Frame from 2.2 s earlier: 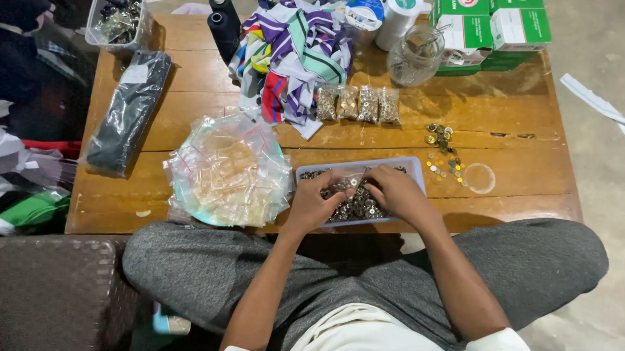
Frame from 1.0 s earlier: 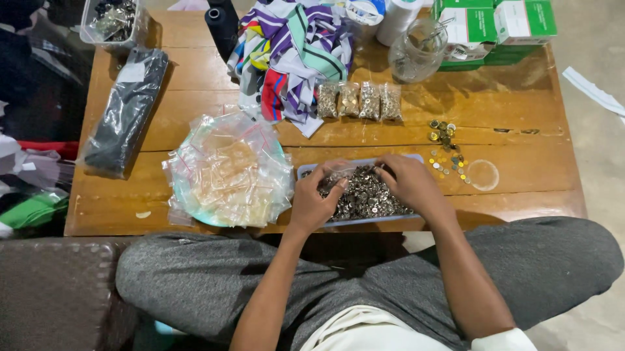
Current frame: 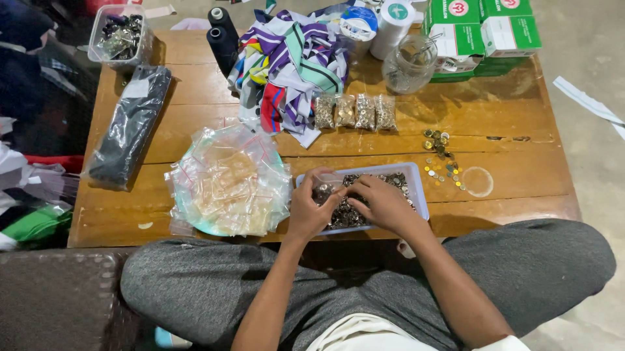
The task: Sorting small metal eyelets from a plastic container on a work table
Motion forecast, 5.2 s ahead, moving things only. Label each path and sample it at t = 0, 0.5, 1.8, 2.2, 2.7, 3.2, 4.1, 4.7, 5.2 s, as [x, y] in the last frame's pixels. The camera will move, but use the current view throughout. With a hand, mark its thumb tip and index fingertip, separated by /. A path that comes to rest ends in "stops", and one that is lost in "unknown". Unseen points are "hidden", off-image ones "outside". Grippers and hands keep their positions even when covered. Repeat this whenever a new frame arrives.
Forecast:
left hand: [346, 191]/[333, 168] [345, 191]/[330, 170] [360, 189]/[346, 170] [352, 185]/[344, 176] [345, 185]/[341, 176] [350, 186]/[343, 175] [346, 184]/[342, 176] [347, 187]/[342, 176] [353, 192]/[347, 178]
right hand: [350, 202]/[348, 194] [346, 202]/[341, 191] [374, 205]/[376, 200] [359, 209]/[358, 182] [366, 201]/[357, 187] [364, 195]/[356, 181] [381, 189]/[360, 181] [377, 191]/[368, 182] [370, 197]/[365, 187]

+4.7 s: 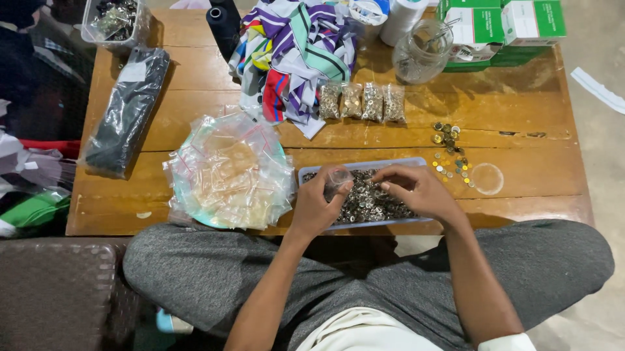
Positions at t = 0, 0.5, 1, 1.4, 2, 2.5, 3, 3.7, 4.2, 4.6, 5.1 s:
small clear zip bag of eyelets: [338, 180] [342, 182] [347, 184] [355, 193] [339, 182] [339, 183] [341, 183] [352, 190] [336, 179] stops
left hand: [352, 183]/[347, 172] [358, 188]/[352, 174] [357, 193]/[350, 175] [358, 205]/[359, 178] [355, 185]/[348, 173] [358, 189]/[351, 176] [358, 189]/[352, 172] [359, 199]/[356, 179] [351, 184]/[348, 171] [344, 179]/[344, 172] [348, 182]/[348, 172]
right hand: [382, 188]/[374, 178] [375, 193]/[370, 183] [375, 196]/[375, 186] [372, 201]/[359, 182] [373, 195]/[367, 184] [386, 183]/[384, 175] [365, 190]/[362, 179] [369, 186]/[371, 180] [363, 198]/[357, 184] [370, 185]/[364, 174] [374, 193]/[367, 184]

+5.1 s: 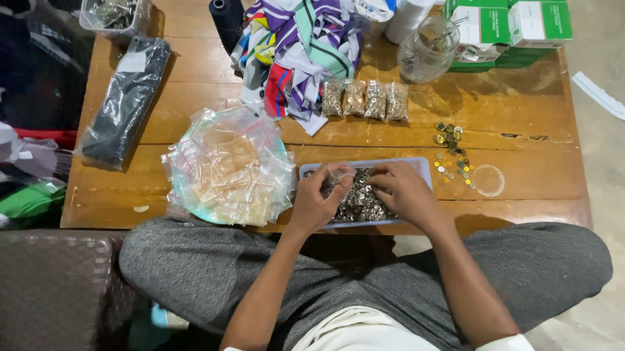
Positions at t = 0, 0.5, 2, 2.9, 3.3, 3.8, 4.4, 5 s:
left hand: [352, 181]/[351, 171] [357, 184]/[354, 172] [354, 176]/[355, 165] [357, 189]/[351, 170] [349, 192]/[344, 154] [361, 197]/[353, 173] [354, 193]/[350, 178] [358, 190]/[345, 173]
right hand: [376, 193]/[369, 184] [371, 185]/[372, 181] [395, 191]/[386, 177] [372, 195]/[375, 171] [370, 194]/[360, 179] [382, 187]/[387, 169] [376, 194]/[368, 176] [367, 192]/[358, 178]

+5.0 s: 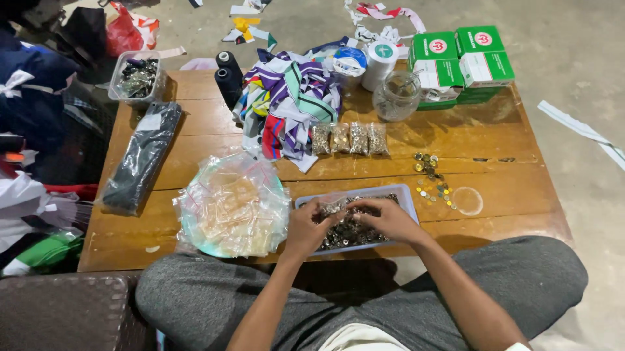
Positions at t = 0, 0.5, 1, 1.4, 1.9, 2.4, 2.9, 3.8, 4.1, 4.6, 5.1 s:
small clear zip bag of eyelets: [331, 209] [331, 206] [330, 205] [330, 204] [329, 206] [330, 208] [343, 216] [327, 205] stops
left hand: [346, 216]/[334, 202] [340, 210]/[333, 201] [338, 209]/[333, 201] [336, 209]/[332, 200] [336, 209]/[333, 201] [346, 216]/[335, 202] [348, 226]/[342, 211] [339, 208]/[335, 199] stops
right hand: [354, 217]/[346, 206] [361, 196]/[348, 198] [361, 211]/[349, 197] [357, 208]/[351, 197] [355, 210]/[347, 204] [359, 213]/[350, 205] [360, 216]/[347, 204] [366, 215]/[361, 207] [362, 213]/[360, 203] [362, 206]/[356, 198] [354, 221]/[351, 214]

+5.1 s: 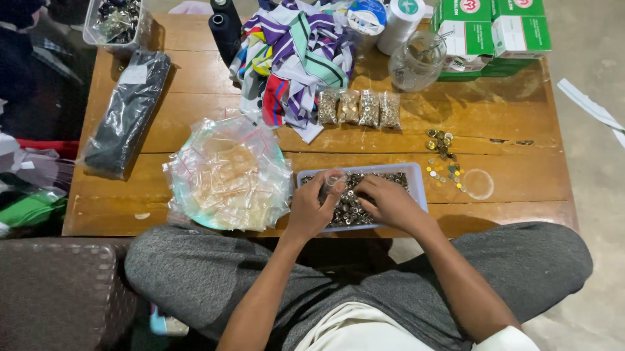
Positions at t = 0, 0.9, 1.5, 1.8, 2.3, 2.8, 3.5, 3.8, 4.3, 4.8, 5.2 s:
right hand: [359, 201]/[356, 193] [372, 189]/[365, 184] [370, 187]/[363, 183] [373, 189]/[361, 173] [361, 198]/[358, 191] [366, 197]/[364, 191] [372, 195]/[367, 188] [375, 190]/[371, 180] [372, 199]/[367, 191] [376, 187]/[368, 181] [374, 189]/[374, 191]

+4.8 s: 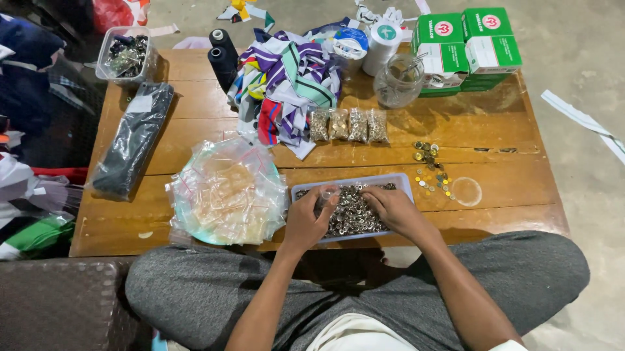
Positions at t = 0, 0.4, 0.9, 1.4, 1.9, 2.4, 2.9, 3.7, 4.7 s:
left hand: [339, 198]/[337, 191] [336, 198]/[336, 190] [335, 198]/[336, 192] [335, 197]/[336, 191] [338, 200]/[338, 191] [347, 213]/[340, 197] [343, 214]/[343, 196] [343, 207]/[336, 188] [339, 209]/[326, 189]
right hand: [365, 197]/[358, 192] [364, 199]/[364, 200] [360, 207]/[359, 200] [363, 207]/[356, 200] [375, 206]/[356, 195] [351, 198]/[343, 178] [347, 201]/[336, 181] [364, 209]/[360, 198] [369, 196]/[361, 190]

